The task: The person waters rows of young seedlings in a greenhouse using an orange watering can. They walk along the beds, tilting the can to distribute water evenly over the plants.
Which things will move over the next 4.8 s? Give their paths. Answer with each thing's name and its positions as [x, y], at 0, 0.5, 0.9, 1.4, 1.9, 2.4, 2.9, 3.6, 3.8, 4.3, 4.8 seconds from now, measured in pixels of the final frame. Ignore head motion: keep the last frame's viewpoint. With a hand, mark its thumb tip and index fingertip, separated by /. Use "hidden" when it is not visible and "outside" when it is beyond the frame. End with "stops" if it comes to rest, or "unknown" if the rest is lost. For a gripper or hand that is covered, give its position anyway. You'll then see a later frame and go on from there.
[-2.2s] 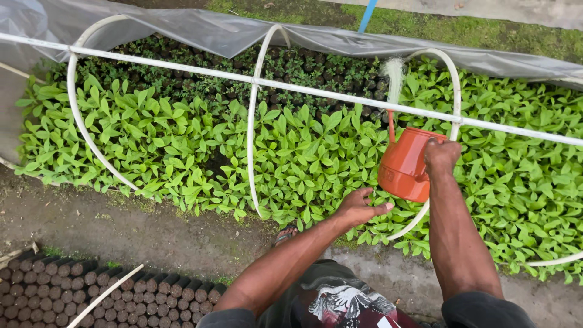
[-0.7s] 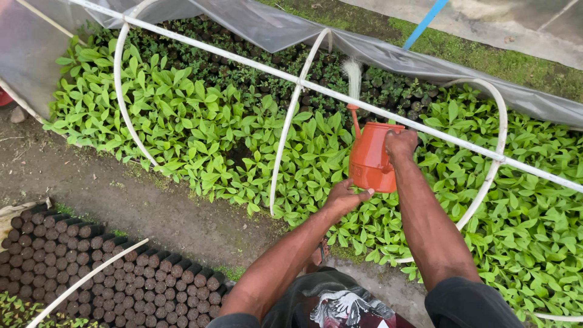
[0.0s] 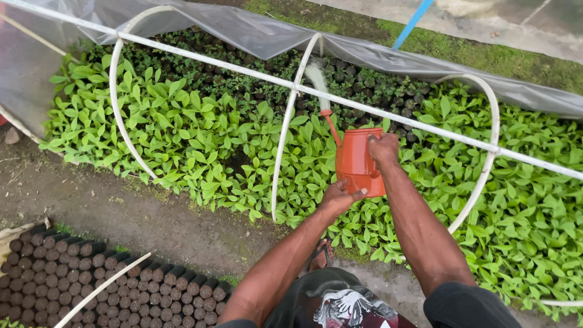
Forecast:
orange watering can: [361, 162] [378, 188] [394, 212] [420, 242] [426, 262] [398, 243] [370, 225] [359, 227] [363, 233] [380, 247] [391, 267]
left hand: [365, 192]/[347, 180] [373, 203]/[367, 193] [379, 223]/[363, 205] [394, 245]/[376, 221] [400, 251]/[381, 227] [384, 239]/[372, 224] [360, 227]/[355, 216] [350, 226]/[346, 216] [353, 230]/[350, 220] [367, 243]/[352, 224] [374, 254]/[357, 231]
right hand: [370, 136]/[373, 146] [391, 162]/[392, 169] [414, 189]/[412, 199] [448, 224]/[446, 230] [454, 240]/[451, 246] [420, 217]/[419, 224] [383, 198]/[381, 205] [371, 209]/[369, 215] [373, 209]/[373, 220] [398, 225]/[395, 234] [412, 246]/[410, 256]

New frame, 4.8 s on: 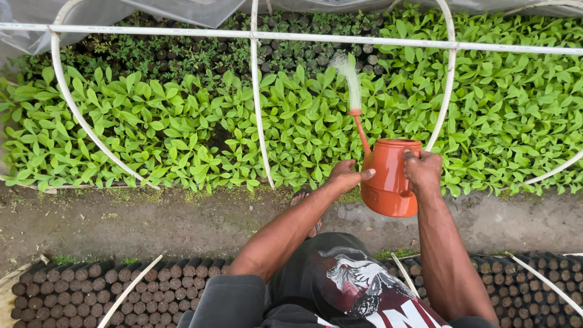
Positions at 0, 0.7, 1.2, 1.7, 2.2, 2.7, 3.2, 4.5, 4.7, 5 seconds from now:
orange watering can: [392, 178] [389, 175] [379, 171] [376, 178] [383, 184] [386, 189] [370, 192] [420, 208] [418, 205] [427, 210]
left hand: [373, 172]/[351, 161] [371, 169]/[348, 161] [367, 167]/[352, 162] [364, 174]/[354, 164] [370, 177]/[351, 166] [372, 185]/[354, 172] [356, 188]/[346, 177] [408, 202]/[395, 185] [404, 200]/[387, 182] [418, 206]/[407, 187]
right hand: [405, 151]/[406, 160] [398, 149]/[400, 158] [383, 147]/[386, 156] [376, 154]/[383, 165] [387, 161]/[390, 170] [389, 165]/[391, 175] [376, 173]/[379, 183] [436, 187]/[433, 194] [436, 187]/[434, 196] [447, 190]/[444, 198]

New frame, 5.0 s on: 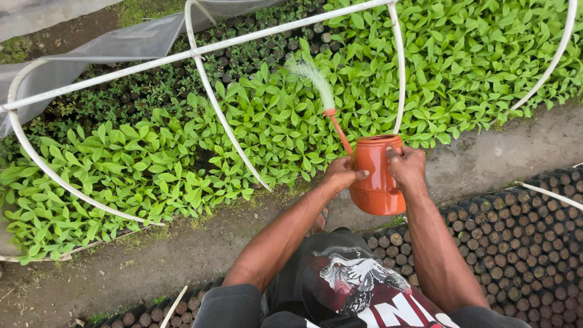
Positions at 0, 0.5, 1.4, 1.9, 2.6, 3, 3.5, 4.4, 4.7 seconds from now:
orange watering can: [378, 175] [402, 178] [351, 137] [313, 97] [323, 68] [358, 67] [384, 107] [425, 149] [413, 171]
left hand: [367, 173]/[357, 157] [384, 177]/[367, 159] [336, 153]/[325, 143] [310, 123]/[303, 114] [308, 112]/[288, 109] [320, 113]/[301, 108] [339, 126]/[320, 116] [346, 162]/[331, 148] [347, 173]/[332, 157]
right hand: [389, 150]/[389, 158] [421, 156]/[418, 158] [352, 98]/[357, 112] [302, 59]/[313, 69] [332, 29]/[332, 36] [362, 32]/[367, 42] [401, 63]/[403, 75] [459, 108]/[456, 114] [437, 131]/[438, 142]

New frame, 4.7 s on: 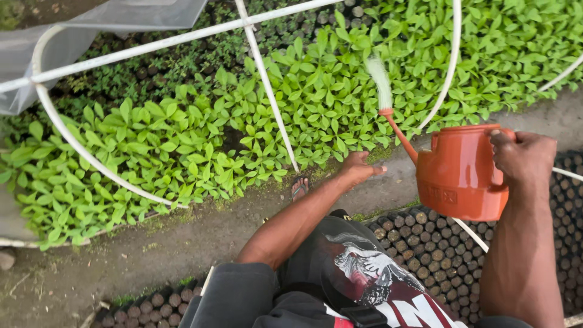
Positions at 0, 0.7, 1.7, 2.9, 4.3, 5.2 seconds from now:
orange watering can: [463, 173] [417, 166] [457, 167] [430, 175] outside outside
left hand: [384, 171]/[364, 153] [370, 167]/[349, 154] [372, 171]/[353, 154] [369, 165]/[354, 147] outside outside
right hand: [494, 133]/[493, 144] [424, 135]/[430, 141] [491, 133]/[494, 145] [465, 149]/[459, 158] outside outside

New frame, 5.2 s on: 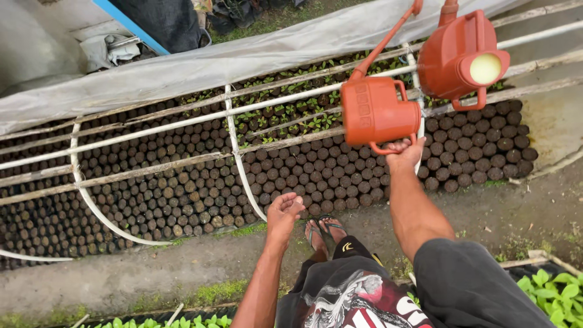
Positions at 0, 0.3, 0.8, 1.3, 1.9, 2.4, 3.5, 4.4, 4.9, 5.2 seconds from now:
orange watering can: [378, 111] [360, 131] [356, 165] [356, 165] [356, 165] [356, 165] [356, 165] hidden hidden hidden
orange watering can: [458, 58] [458, 58] [458, 58] [384, 139] [366, 132] [437, 316] outside outside outside outside
left hand: [300, 200]/[295, 195] [290, 223]/[286, 219] [297, 229]/[293, 224] [300, 225]/[295, 220] [294, 218]/[289, 213] [311, 305]/[303, 300] outside outside outside outside
right hand: [428, 137]/[410, 140] [391, 152]/[382, 154] [382, 178]/[382, 186] [407, 141]/[409, 142] [395, 71]/[395, 90] [420, 164]/[426, 169] outside outside outside outside

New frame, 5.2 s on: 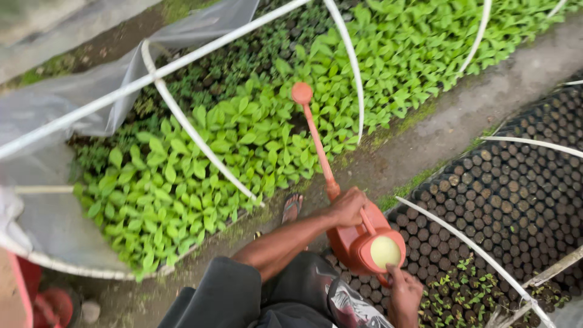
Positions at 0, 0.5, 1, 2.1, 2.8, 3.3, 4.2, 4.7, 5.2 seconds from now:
orange watering can: [363, 237] [387, 253] [424, 238] [451, 224] [477, 210] [492, 208] [484, 233] [460, 253] [449, 269]
left hand: [360, 214]/[362, 212] [383, 219]/[376, 211] [413, 205]/[414, 211] [439, 193]/[439, 200] [477, 175]/[473, 183] [502, 171]/[494, 181] [491, 195]/[484, 204] [463, 215]/[458, 223] [447, 230]/[442, 239]
right hand: [390, 263]/[389, 275] [416, 277]/[411, 289] [449, 249]/[444, 262] [480, 228]/[475, 245] [513, 213]/[507, 224] [535, 208]/[527, 221] [526, 234]/[519, 250] [497, 260]/[491, 273] [481, 279]/[478, 293]

